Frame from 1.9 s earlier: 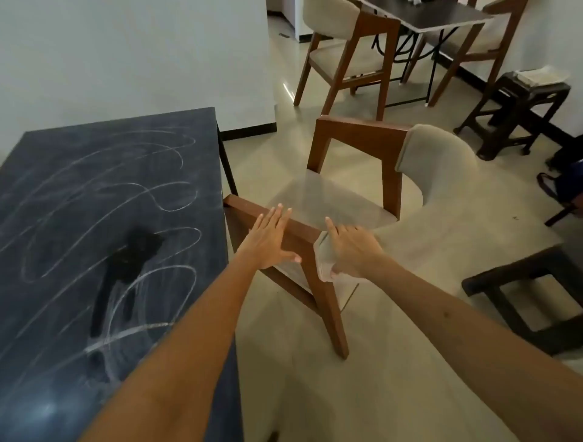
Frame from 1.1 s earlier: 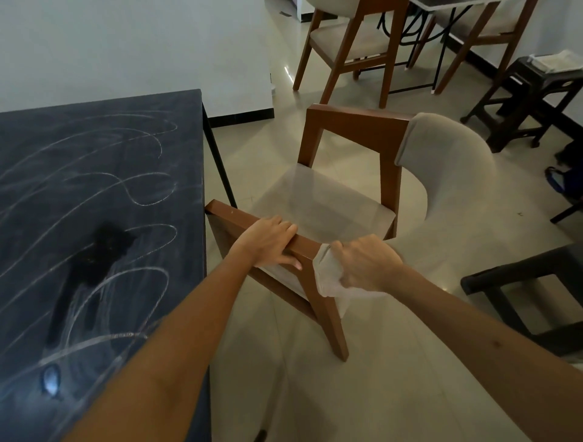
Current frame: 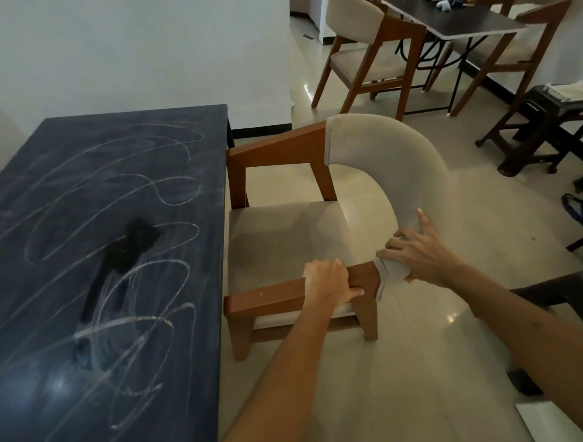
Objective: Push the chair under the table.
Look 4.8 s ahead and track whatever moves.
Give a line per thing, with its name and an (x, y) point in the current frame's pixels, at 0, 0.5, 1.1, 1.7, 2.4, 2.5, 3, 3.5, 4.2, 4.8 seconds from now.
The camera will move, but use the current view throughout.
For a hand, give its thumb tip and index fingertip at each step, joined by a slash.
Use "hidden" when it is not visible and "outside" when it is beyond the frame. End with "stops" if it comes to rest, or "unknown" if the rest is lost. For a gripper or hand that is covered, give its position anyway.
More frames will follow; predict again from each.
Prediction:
wooden armchair with beige upholstery: (314, 237) (317, 233) (325, 240) (325, 240) (321, 240) (320, 243) (317, 241) (318, 239) (314, 252) (280, 293)
left hand: (363, 291)/(333, 277) (359, 287)/(330, 275) (329, 201)/(327, 224) (302, 186)/(304, 196) (328, 274)/(313, 295) (330, 281)/(324, 301) (332, 279)/(329, 297) (339, 272)/(339, 287) (338, 272)/(330, 293) (276, 108)/(249, 112)
right hand: (428, 294)/(395, 260) (401, 284)/(377, 253) (346, 198)/(339, 187) (321, 146)/(307, 132) (321, 138)/(314, 125) (317, 141)/(317, 133) (313, 139)/(311, 132) (312, 137)/(312, 129) (309, 139)/(306, 132) (267, 100)/(247, 79)

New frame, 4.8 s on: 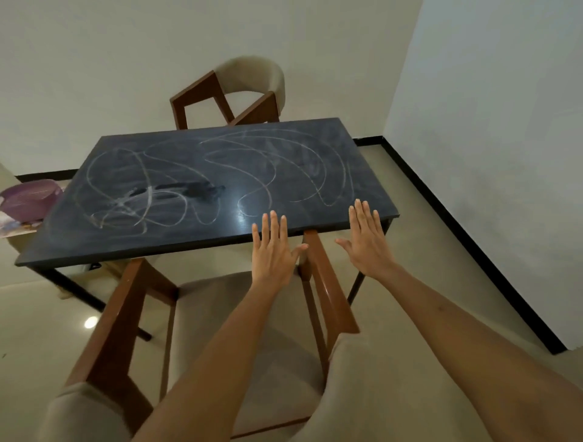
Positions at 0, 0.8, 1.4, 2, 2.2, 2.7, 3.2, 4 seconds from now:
left hand: (305, 242)/(281, 215) (335, 159)/(312, 145) (324, 106)/(303, 95) (292, 90)/(272, 85) (279, 79)/(260, 77) (266, 74)/(250, 70) (263, 69)/(249, 68) (264, 66)/(249, 70)
right hand: (338, 236)/(355, 205) (338, 146)/(344, 121) (319, 94)/(321, 73) (285, 80)/(282, 64) (272, 74)/(268, 60) (262, 68)/(254, 57) (260, 55)/(247, 56) (248, 61)/(241, 49)

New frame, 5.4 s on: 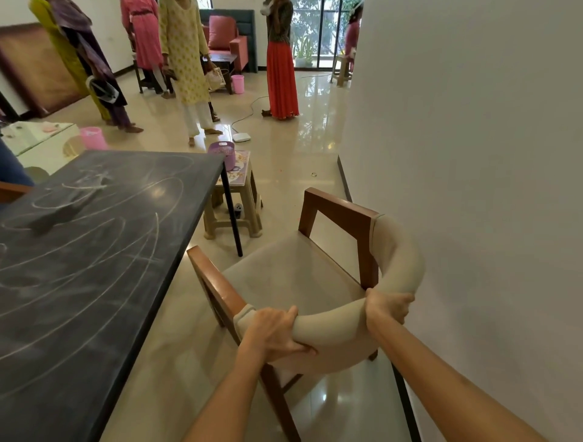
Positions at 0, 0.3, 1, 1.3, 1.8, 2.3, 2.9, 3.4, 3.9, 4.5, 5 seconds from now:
wooden armchair with beige upholstery: (305, 287) (308, 293) (300, 283) (297, 271) (300, 266) (298, 265) (298, 270) (272, 255) (266, 283) (265, 282) (264, 288)
left hand: (317, 351)/(291, 320) (355, 357)/(321, 332) (385, 311)/(351, 306) (393, 284)/(359, 282) (379, 258)/(356, 267) (266, 282)/(225, 288) (255, 290)/(250, 299) (220, 285)/(219, 292) (209, 311)/(206, 319) (218, 314)/(205, 332) (218, 314)/(210, 331)
right hand: (367, 292)/(399, 296) (390, 289)/(418, 290) (385, 253)/(402, 248) (379, 232)/(394, 226) (381, 218)/(398, 210) (375, 216)/(403, 215) (374, 221)/(392, 220) (345, 208)/(362, 208) (341, 227)/(361, 226) (339, 209)/(350, 210) (336, 212)/(348, 215)

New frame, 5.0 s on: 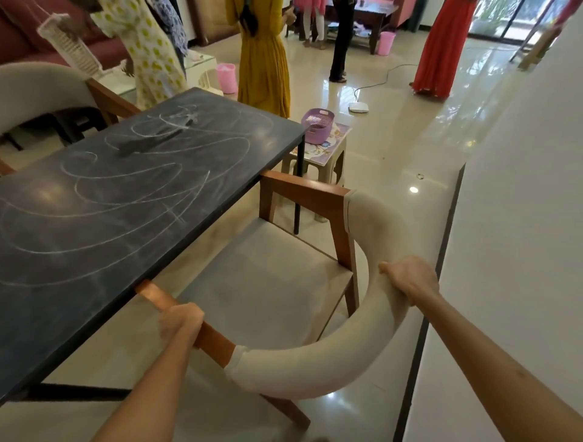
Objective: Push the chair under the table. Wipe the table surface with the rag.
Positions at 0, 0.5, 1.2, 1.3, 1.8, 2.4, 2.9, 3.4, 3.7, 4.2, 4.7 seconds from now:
wooden armchair with beige upholstery: (278, 290) (277, 295) (285, 294) (285, 293) (289, 285) (288, 279) (312, 161) stops
left hand: (192, 310)/(178, 322) (192, 304)/(174, 317) (173, 305)/(160, 319) (179, 304)/(160, 318) (192, 309)/(169, 323) (193, 319)/(173, 330) (272, 172)/(253, 169) (317, 114)/(301, 113) (318, 108)/(303, 101) (315, 111)/(301, 108) (313, 108)/(314, 113)
right hand: (379, 261)/(397, 270) (374, 238)/(401, 225) (321, 200)/(320, 189) (323, 200)/(319, 189) (312, 187)/(300, 170) (300, 185)/(289, 169) (305, 147)/(297, 130) (331, 118)/(325, 104) (331, 108)/(324, 97) (322, 102)/(315, 97) (316, 114)/(308, 118)

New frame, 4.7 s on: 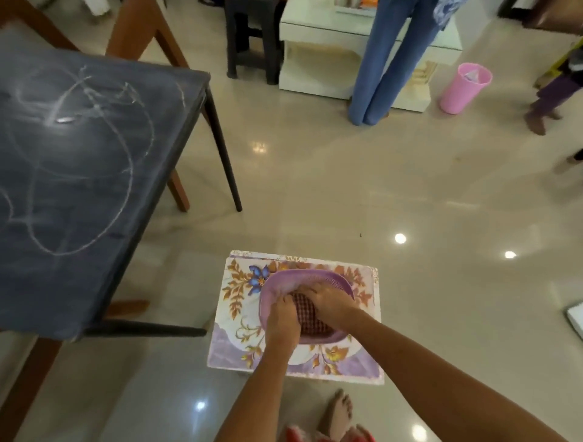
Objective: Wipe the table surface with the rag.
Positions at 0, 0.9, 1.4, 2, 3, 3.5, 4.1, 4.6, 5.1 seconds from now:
red checkered rag: (311, 314) (310, 316) (309, 305) (295, 254) (229, 145) (148, 110) outside outside outside
left hand: (298, 293)/(302, 299) (299, 312)/(299, 311) (299, 315)/(302, 303) (303, 268)/(290, 252) (227, 141)/(215, 140) (137, 103)/(126, 104) outside outside outside
right hand: (312, 302)/(300, 287) (311, 298)/(306, 294) (314, 302)/(312, 287) (306, 247)/(298, 244) (237, 122)/(223, 120) (143, 76)/(131, 69) outside outside outside

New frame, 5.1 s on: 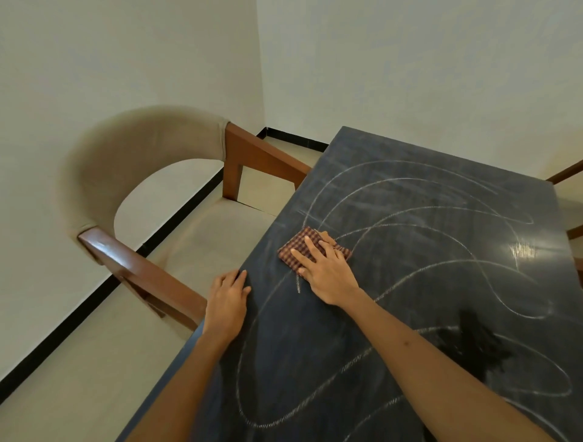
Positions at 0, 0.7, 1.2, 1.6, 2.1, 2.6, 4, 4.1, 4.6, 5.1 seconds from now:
red checkered rag: (310, 251) (292, 259) (285, 251) (302, 213) (270, 252) (291, 216) (345, 228) (350, 219) (357, 299) (378, 239)
left hand: (247, 285)/(241, 269) (239, 285)/(244, 256) (236, 287)/(240, 261) (235, 305)/(236, 292) (238, 289)/(242, 282) (241, 290)/(242, 271) (250, 295)/(247, 290) stops
right hand: (300, 266)/(294, 246) (286, 275)/(276, 257) (274, 267)/(266, 250) (291, 223)/(285, 209) (261, 271)/(250, 257) (278, 228)/(272, 215) (338, 238)/(329, 225) (342, 230)/(334, 215) (356, 317)/(337, 302) (371, 251)/(360, 235)

